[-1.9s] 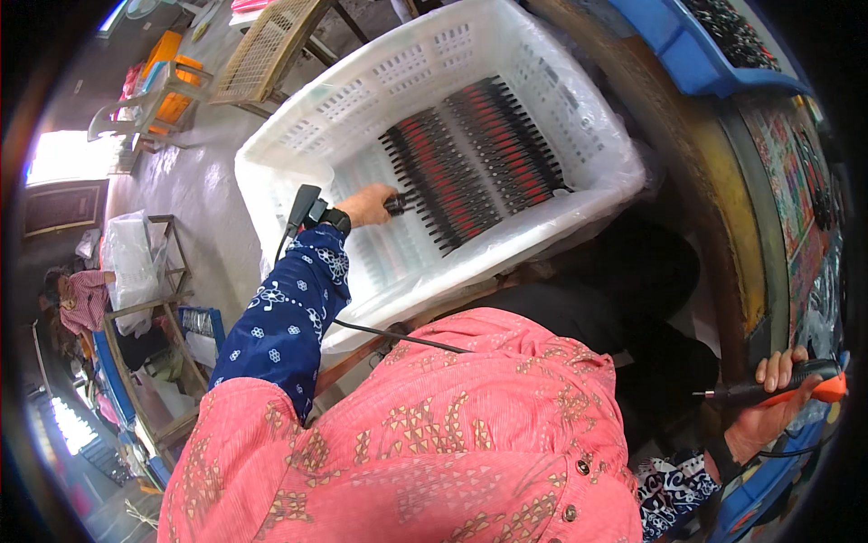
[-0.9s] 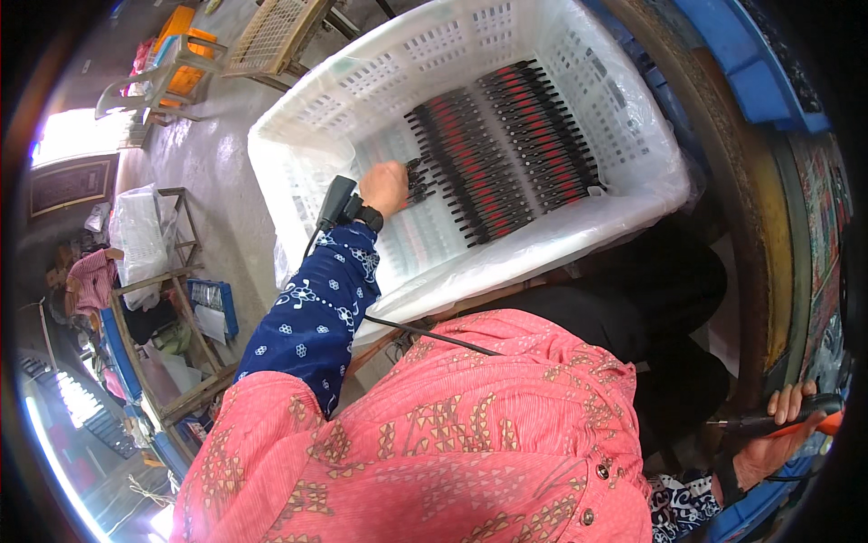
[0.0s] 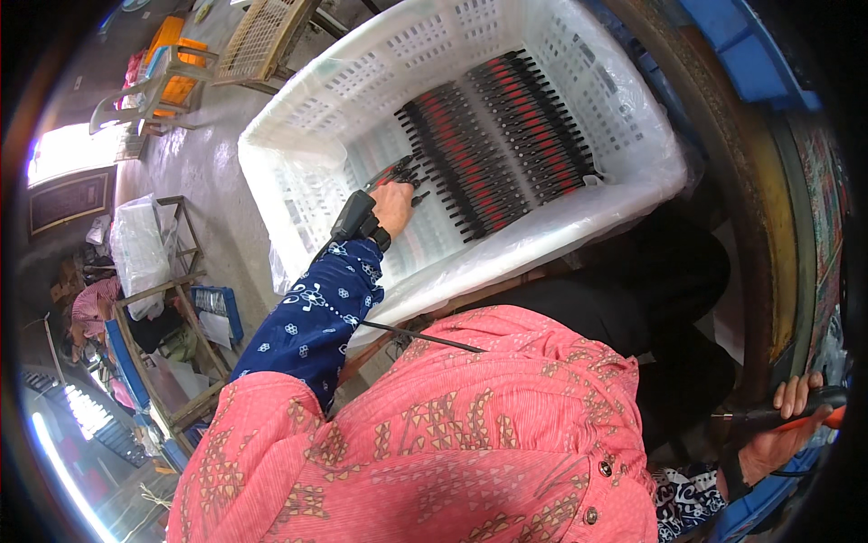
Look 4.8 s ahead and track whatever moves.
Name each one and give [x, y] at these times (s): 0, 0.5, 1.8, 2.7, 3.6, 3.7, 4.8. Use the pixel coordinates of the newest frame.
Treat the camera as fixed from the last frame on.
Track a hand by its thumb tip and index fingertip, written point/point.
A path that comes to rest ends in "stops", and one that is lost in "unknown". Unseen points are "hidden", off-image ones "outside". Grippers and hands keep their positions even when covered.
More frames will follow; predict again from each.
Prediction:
black and red drawing compass: [407, 205] [423, 233] [419, 246] [419, 239] [424, 260] stops
left hand: [408, 208]/[402, 201] [419, 240]/[415, 229] [403, 277]/[401, 273] [411, 235]/[409, 231] [416, 264]/[414, 254] [417, 262]/[414, 253] [414, 246]/[411, 237]

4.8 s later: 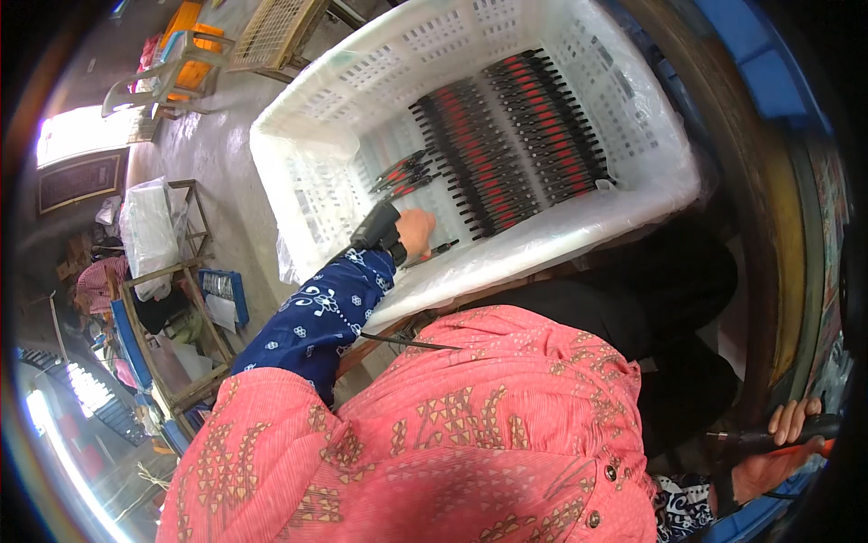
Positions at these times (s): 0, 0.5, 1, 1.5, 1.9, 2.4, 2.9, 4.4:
black and red drawing compass: hidden [414, 192] [423, 214] [429, 246] stops
black and red drawing compass: hidden hidden hidden hidden hidden hidden [406, 182] [428, 239]
left hand: [423, 241]/[420, 231] [413, 196]/[408, 188] [416, 214]/[415, 211] [424, 241]/[426, 239] [425, 239]/[426, 235] [412, 205]/[413, 203] [405, 188]/[399, 180] [424, 229]/[425, 229]

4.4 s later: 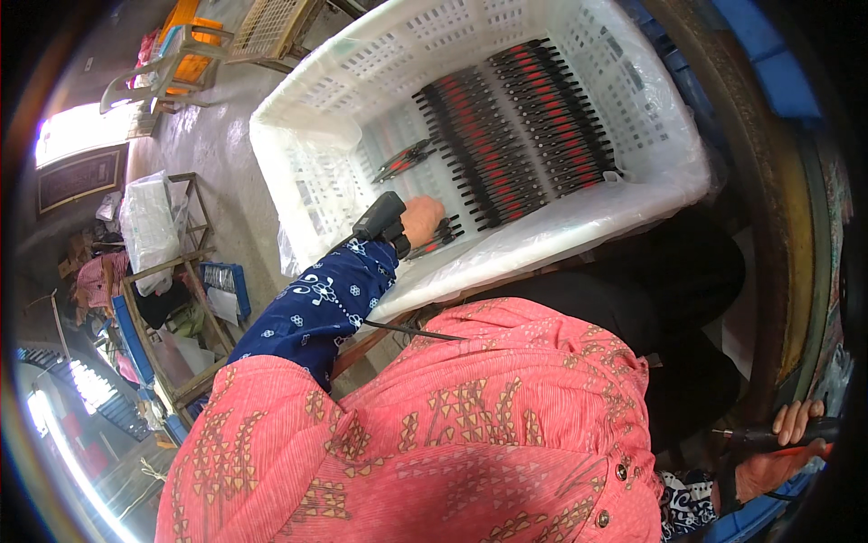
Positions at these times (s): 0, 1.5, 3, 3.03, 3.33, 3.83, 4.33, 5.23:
black and red drawing compass: hidden [409, 166] [421, 224] [421, 225] [427, 219] [425, 223] stops
black and red drawing compass: hidden hidden [413, 171] [413, 171] [413, 171] [413, 171] [417, 168] [422, 208]
left hand: [428, 220]/[429, 219] [400, 168]/[396, 161] [415, 217]/[421, 214] [415, 218]/[422, 215] [419, 220]/[425, 214] [418, 211]/[421, 209] [414, 176]/[415, 171] [417, 202]/[420, 202]

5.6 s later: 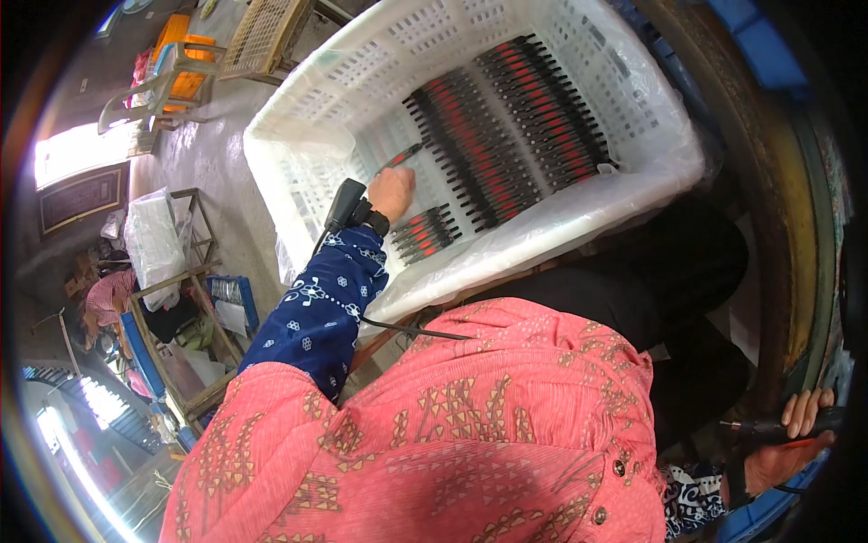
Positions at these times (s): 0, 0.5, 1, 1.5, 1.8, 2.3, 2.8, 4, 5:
black and red drawing compass: [400, 159] [401, 157] [402, 174] [414, 213] [418, 208] [416, 216] [416, 216] hidden hidden
left hand: [405, 187]/[407, 186] [400, 159]/[396, 151] [396, 175]/[393, 173] [411, 207]/[411, 203] [411, 205]/[411, 202] [408, 199]/[409, 199] [471, 112]/[462, 106] unknown

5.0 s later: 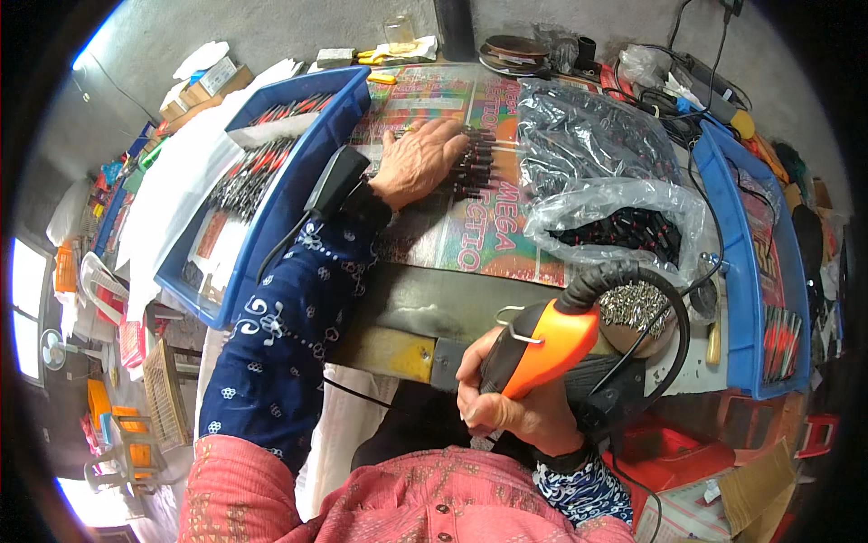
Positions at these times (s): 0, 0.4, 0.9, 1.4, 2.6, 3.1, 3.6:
black and orange electric screwdriver: [536, 353] [584, 362] [638, 382] [638, 438] [517, 505] [504, 470] [488, 468]
pile of black and red drawing compasses: [450, 160] [455, 211] [446, 206] stops
black and red drawing compass: hidden hidden [436, 257] [426, 264] [458, 389] stops
left hand: [457, 148]/[462, 135] [458, 199]/[458, 164] [443, 266]/[451, 257] [431, 265]/[438, 245] [462, 394]/[462, 393] stops
right hand: [461, 412]/[469, 368] [491, 414]/[505, 368] [586, 419]/[575, 345] [584, 476]/[581, 361] outside/[493, 359] [483, 531]/[478, 342] [470, 531]/[468, 351]

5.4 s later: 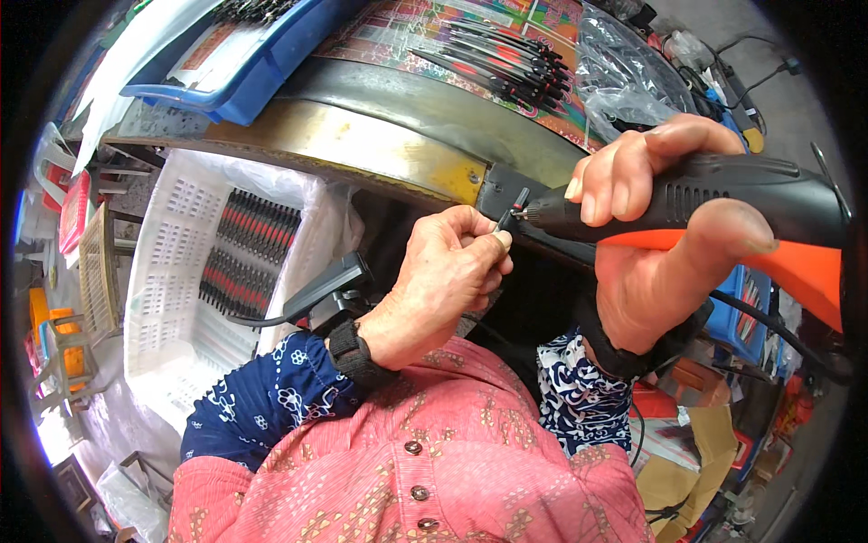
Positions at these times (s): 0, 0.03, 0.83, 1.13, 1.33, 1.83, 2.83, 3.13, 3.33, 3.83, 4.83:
black and orange electric screwdriver: [705, 210] [704, 210] [685, 161] [688, 161] [690, 160] [695, 159] [749, 236] [745, 230] [744, 236] [746, 242] [731, 265]
black and red drawing compass: [503, 228] [502, 228] [504, 224] [502, 225] [502, 224] [501, 226] [354, 66] [345, 74] stops
black and red drawing compass: hidden hidden hidden hidden hidden hidden [463, 76] [474, 81] [469, 85] [484, 95] [494, 230]
left hand: [512, 237]/[503, 244] [512, 238]/[503, 244] [512, 238]/[501, 243] [513, 236]/[500, 242] [513, 236]/[500, 243] [514, 232]/[504, 241] [364, 70]/[365, 55] [453, 77]/[465, 67] [462, 79]/[470, 71] [474, 95]/[476, 91] [497, 235]/[491, 245]
right hand: [799, 255]/[639, 111] [799, 252]/[639, 110] [770, 175]/[617, 98] unknown

